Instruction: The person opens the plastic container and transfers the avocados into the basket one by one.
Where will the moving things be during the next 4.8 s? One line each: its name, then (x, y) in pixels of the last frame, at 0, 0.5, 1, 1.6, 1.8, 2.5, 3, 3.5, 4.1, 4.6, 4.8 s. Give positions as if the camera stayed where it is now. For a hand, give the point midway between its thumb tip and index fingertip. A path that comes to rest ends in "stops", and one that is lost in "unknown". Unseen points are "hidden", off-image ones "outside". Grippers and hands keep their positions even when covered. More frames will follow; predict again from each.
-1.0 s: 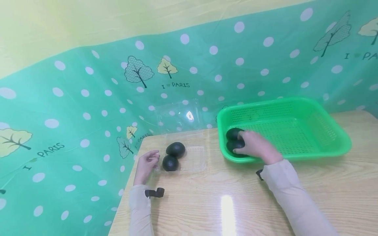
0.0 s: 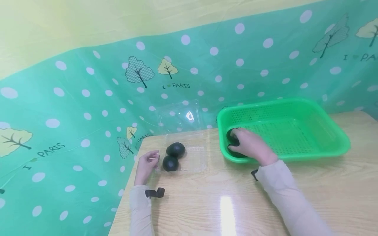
right hand: (229, 143) (214, 143) (199, 149) (188, 156) (183, 158) (174, 162) (169, 161) (167, 163) stops

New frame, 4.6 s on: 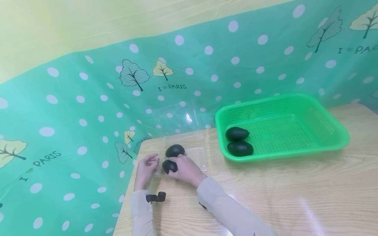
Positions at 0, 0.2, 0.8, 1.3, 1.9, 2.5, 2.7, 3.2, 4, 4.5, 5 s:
dark avocado: (170, 167) (170, 167) (171, 161) (181, 153) (199, 140) (217, 130) (222, 128) (232, 128) (244, 128) (249, 131) (251, 133)
right hand: (166, 166) (166, 166) (167, 161) (177, 152) (195, 139) (213, 129) (218, 127) (229, 126) (241, 127) (247, 130) (249, 132)

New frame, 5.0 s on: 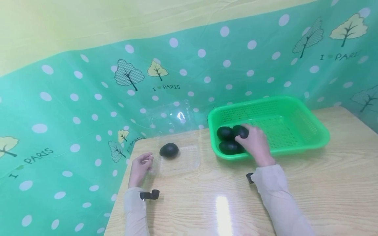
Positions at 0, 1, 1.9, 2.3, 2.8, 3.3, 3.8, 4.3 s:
dark avocado: (241, 132) (242, 139) stops
right hand: (239, 131) (242, 136) (225, 128) (209, 127) (189, 132) (177, 137) (167, 144) (164, 149)

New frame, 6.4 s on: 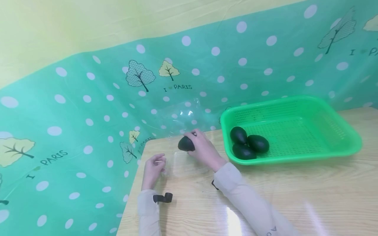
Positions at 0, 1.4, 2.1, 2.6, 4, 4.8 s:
dark avocado: (188, 143) (219, 136) (240, 137) (252, 139) (264, 148) (265, 149)
right hand: (183, 143) (215, 136) (237, 138) (248, 139) (262, 148) (267, 144)

